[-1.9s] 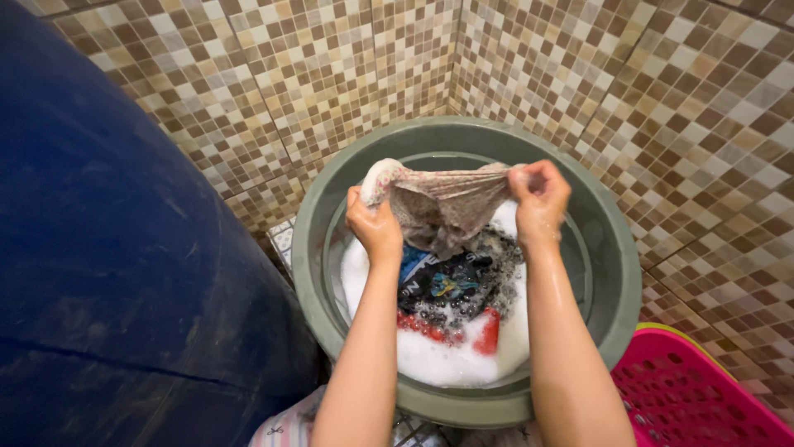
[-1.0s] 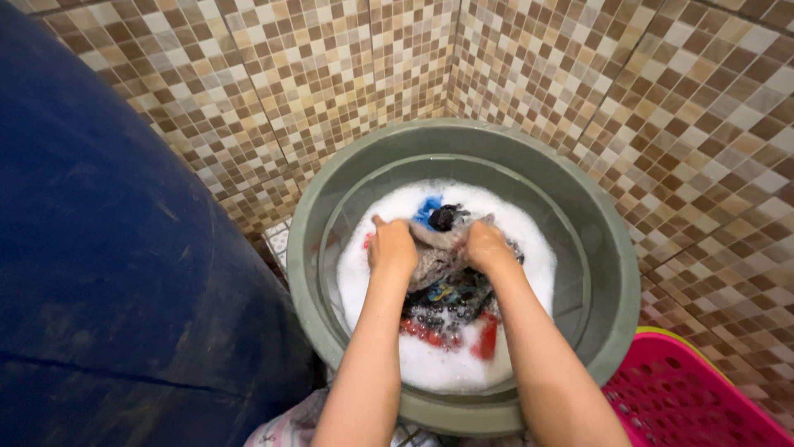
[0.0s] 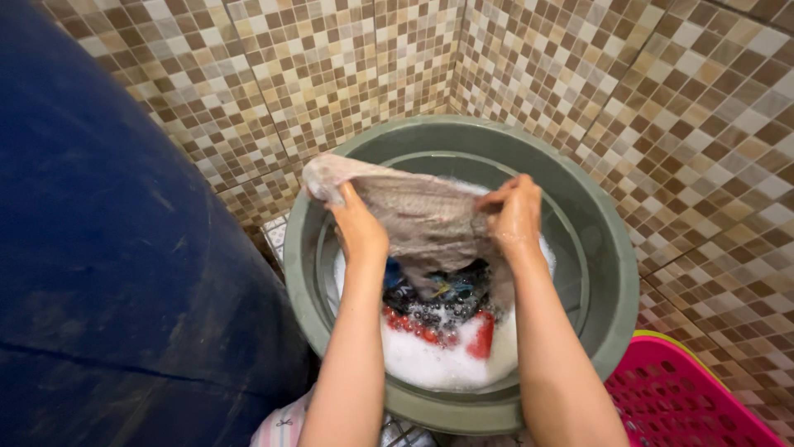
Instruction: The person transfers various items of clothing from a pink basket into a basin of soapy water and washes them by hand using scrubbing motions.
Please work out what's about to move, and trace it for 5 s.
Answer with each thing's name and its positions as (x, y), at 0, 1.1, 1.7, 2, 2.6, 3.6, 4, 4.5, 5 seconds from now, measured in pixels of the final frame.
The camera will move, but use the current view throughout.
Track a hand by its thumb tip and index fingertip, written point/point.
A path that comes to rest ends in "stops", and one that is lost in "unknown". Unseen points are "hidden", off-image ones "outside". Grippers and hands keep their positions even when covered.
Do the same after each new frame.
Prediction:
beige-grey garment: (428, 221) (443, 247) (451, 252) (454, 212) (432, 240) (435, 236) (435, 235) (456, 178) (460, 244)
left hand: (360, 198)/(345, 163) (381, 218)/(386, 202) (407, 253)/(415, 236) (418, 222)/(424, 173) (428, 292)/(436, 253) (422, 262)/(420, 252) (411, 234)/(412, 206) (459, 131)/(443, 86) (417, 223)/(419, 188)
right hand: (493, 212)/(482, 200) (498, 247)/(487, 200) (497, 230)/(481, 206) (482, 220)/(482, 162) (450, 289)/(444, 240) (450, 262)/(447, 243) (451, 247)/(448, 212) (525, 151)/(527, 116) (513, 201)/(509, 199)

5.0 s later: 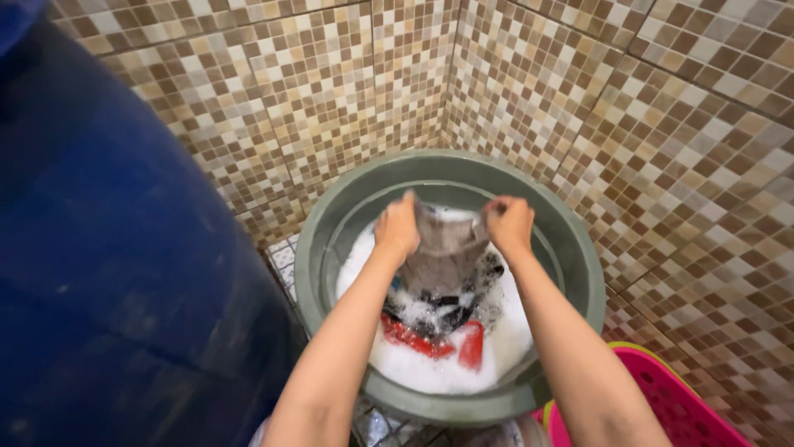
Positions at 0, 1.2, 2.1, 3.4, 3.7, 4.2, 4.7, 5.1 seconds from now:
beige-grey garment: (447, 251) hidden (434, 231) (428, 208) (437, 220) (434, 211) (431, 238) (420, 234)
left hand: (408, 232)/(408, 200) (413, 269)/(413, 266) (449, 220)/(451, 200) (436, 211)/(443, 214) (440, 211)/(447, 213) (438, 210)/(445, 211) (433, 203)/(454, 211) (425, 209)/(438, 216)
right hand: (493, 211)/(489, 209) (428, 256)/(429, 255) (465, 222)/(451, 225) (432, 214)/(432, 224) (449, 204)/(447, 214) (436, 212)/(435, 224) (443, 227)/(441, 203) (399, 235)/(409, 222)

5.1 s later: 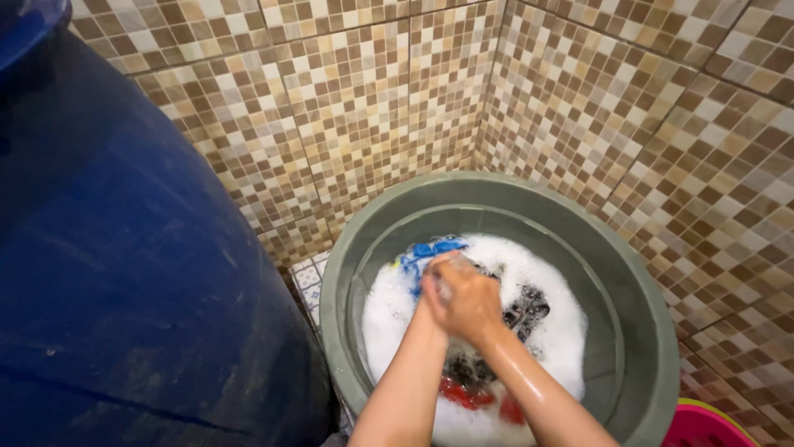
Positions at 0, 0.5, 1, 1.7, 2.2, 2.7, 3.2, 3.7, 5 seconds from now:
beige-grey garment: (447, 276) (447, 248) (450, 258) (442, 269) (477, 252) (466, 300) (458, 320) (471, 255) (449, 271)
left hand: (450, 246)/(463, 253) (459, 245)/(460, 251) (452, 247)/(456, 248) (435, 245)/(441, 257) (459, 227)/(451, 228) (447, 313)/(445, 306) (448, 303)/(441, 293) (446, 252)/(481, 279) (435, 238)/(425, 230)
right hand: (427, 281)/(437, 267) (447, 259)/(449, 258) (465, 255)/(472, 227) (414, 279)/(429, 266) (508, 241)/(503, 223) (466, 329)/(455, 298) (461, 320)/(459, 315) (481, 237)/(476, 249) (445, 267)/(458, 244)

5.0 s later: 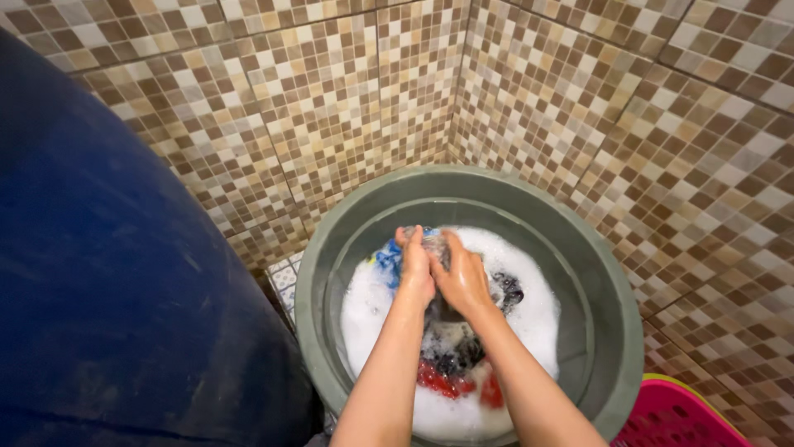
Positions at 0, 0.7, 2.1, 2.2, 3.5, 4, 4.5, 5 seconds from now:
beige-grey garment: (437, 261) (436, 262) (460, 245) (463, 257) (434, 269) (438, 265) (445, 305) (467, 277)
left hand: (420, 229)/(411, 221) (424, 240)/(434, 244) (441, 235)/(471, 275) (441, 234)/(474, 246) (420, 241)/(437, 243) (425, 234)/(431, 245) (421, 280)/(418, 272) (445, 258)/(439, 299)
right hand: (432, 257)/(444, 234) (435, 250)/(445, 243) (460, 221)/(450, 233) (467, 227)/(451, 233) (410, 277)/(421, 240) (453, 236)/(452, 236) (461, 338)/(462, 336) (463, 242)/(468, 234)

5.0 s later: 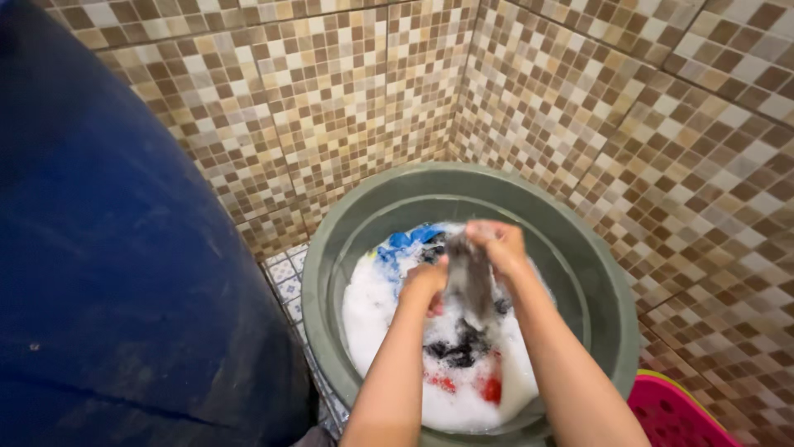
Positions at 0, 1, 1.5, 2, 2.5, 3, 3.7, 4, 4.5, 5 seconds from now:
beige-grey garment: (469, 273) (411, 262) (457, 278) (459, 293) (450, 273) (458, 305) (462, 249) (447, 252) (439, 252) (446, 259)
left hand: (448, 254)/(441, 294) (418, 238)/(432, 237) (447, 244)/(451, 231) (431, 239)/(446, 251) (435, 234)/(446, 245) (428, 283)/(413, 264) (466, 220)/(483, 203) (386, 201)/(427, 192) (428, 237)/(442, 237) (427, 237)/(439, 239)
right hand: (467, 238)/(471, 231) (400, 278)/(414, 243) (462, 267)/(459, 226) (442, 252)/(459, 234) (465, 231)/(461, 240) (447, 344)/(453, 342) (472, 231)/(460, 234) (457, 226)/(428, 226) (432, 230)/(440, 221) (440, 234)/(442, 243)

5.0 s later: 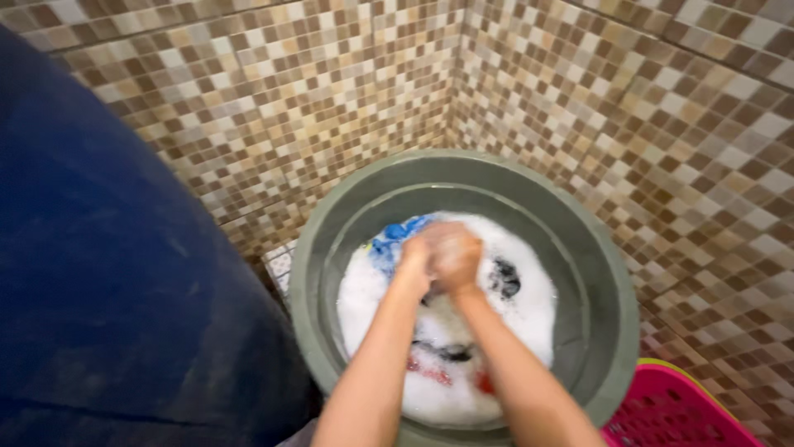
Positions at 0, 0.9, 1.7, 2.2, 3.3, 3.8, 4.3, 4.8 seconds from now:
beige-grey garment: (444, 252) (444, 310) (430, 260) (437, 263) (451, 303) stops
dark blue-grey patterned garment: hidden hidden hidden hidden (442, 264) (439, 251) (461, 259) (446, 252)
left hand: (426, 229)/(439, 231) (436, 321)/(432, 316) (434, 237)/(443, 235) (441, 226)/(434, 235) (422, 234)/(429, 231) (419, 218)/(424, 219) (409, 237)/(419, 199) (414, 215)/(420, 217)
right hand: (437, 227)/(439, 236) (446, 302)/(459, 294) (422, 264)/(425, 267) (449, 242)/(450, 225) (443, 241)/(440, 214) (449, 238)/(448, 236) (512, 229)/(516, 225) (496, 244)/(505, 228)

